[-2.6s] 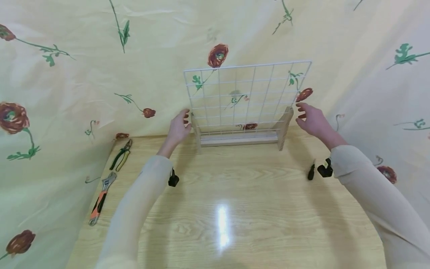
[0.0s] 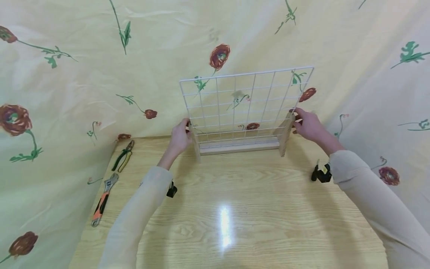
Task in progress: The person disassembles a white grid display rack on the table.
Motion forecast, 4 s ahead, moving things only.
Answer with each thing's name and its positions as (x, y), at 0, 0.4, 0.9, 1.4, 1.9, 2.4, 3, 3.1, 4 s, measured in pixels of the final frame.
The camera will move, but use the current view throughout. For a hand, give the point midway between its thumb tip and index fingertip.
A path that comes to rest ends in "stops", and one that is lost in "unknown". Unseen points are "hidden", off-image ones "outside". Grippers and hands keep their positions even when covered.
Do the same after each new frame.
white wire grid panel: (243, 114) (242, 116) (241, 119) (240, 121) (239, 123) (238, 125) (237, 128) (236, 128) (234, 133)
wooden rack stand: (240, 146) (240, 149) (239, 151) (238, 153) (237, 155) (236, 158) (235, 161) (235, 160) (233, 164)
left hand: (198, 126) (197, 129) (195, 133) (194, 136) (192, 139) (191, 143) (189, 147) (190, 147) (188, 151)
right hand: (299, 117) (298, 119) (298, 121) (297, 123) (297, 126) (295, 128) (293, 130) (293, 131) (291, 134)

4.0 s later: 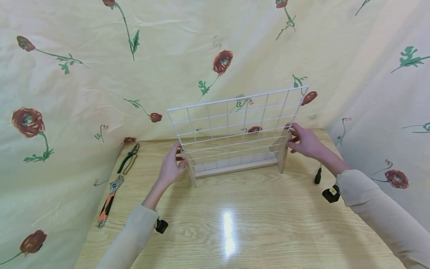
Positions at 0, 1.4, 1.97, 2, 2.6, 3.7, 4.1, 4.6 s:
white wire grid panel: (236, 135) (230, 139) (229, 141) (229, 141) (224, 144) (215, 145) (211, 146) (206, 148)
wooden rack stand: (236, 166) (231, 169) (229, 170) (229, 170) (226, 172) (220, 174) (216, 174) (212, 175)
left hand: (192, 153) (186, 160) (183, 163) (183, 163) (179, 165) (171, 170) (167, 171) (163, 174)
right hand: (293, 137) (287, 138) (283, 138) (283, 138) (279, 139) (271, 139) (266, 139) (261, 138)

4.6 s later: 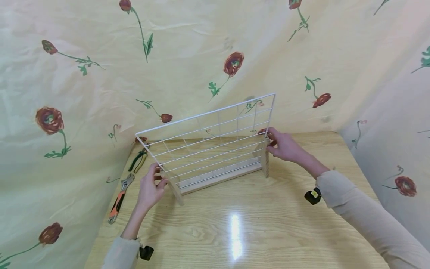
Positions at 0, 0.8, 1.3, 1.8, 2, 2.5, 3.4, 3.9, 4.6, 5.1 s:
white wire grid panel: (216, 149) (212, 148) (212, 148) (212, 147) (212, 147) (211, 146) (211, 139) (209, 132) (207, 121) (207, 110)
right hand: (271, 140) (237, 154) (218, 147) (219, 143) (218, 143) (218, 142) (218, 131) (218, 124) (216, 114) (216, 106)

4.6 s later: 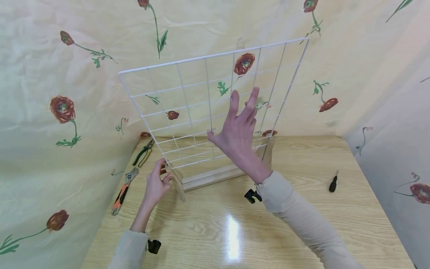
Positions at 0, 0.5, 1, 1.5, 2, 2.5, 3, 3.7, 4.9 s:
white wire grid panel: (217, 118) (218, 107) (229, 105) (259, 116) (280, 136) (295, 149) (301, 154) (300, 157) (297, 158)
wooden rack stand: (222, 174) (223, 174) (223, 174) (223, 174) (222, 174) (222, 174) (220, 175) (215, 176) (210, 177)
left hand: (177, 168) (177, 169) (177, 169) (177, 169) (177, 168) (177, 168) (175, 171) (170, 178) (167, 182)
right hand: (227, 112) (227, 103) (239, 106) (264, 120) (285, 136) (299, 148) (306, 152) (306, 155) (302, 157)

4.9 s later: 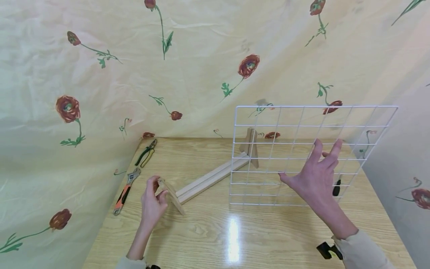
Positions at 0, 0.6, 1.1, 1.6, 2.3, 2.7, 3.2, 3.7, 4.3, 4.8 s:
wooden rack stand: (213, 178) (211, 177) (209, 176) (207, 176) (204, 175) (203, 175) (200, 174) (197, 173) (196, 173) (194, 172)
left hand: (170, 183) (169, 185) (169, 186) (169, 187) (168, 189) (168, 189) (168, 190) (167, 192) stops

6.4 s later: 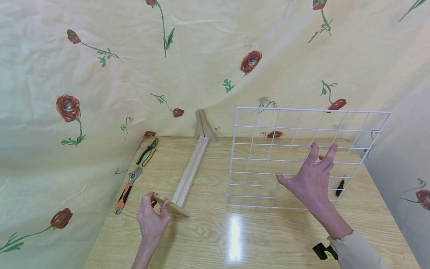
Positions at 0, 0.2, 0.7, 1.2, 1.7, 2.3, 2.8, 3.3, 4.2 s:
white wire grid panel: (298, 162) (298, 162) (297, 162) (297, 163) (297, 163) (297, 164) (295, 164) (291, 163) (272, 166)
right hand: (303, 162) (303, 161) (303, 161) (303, 162) (303, 163) (303, 163) (301, 162) (297, 160) (278, 158)

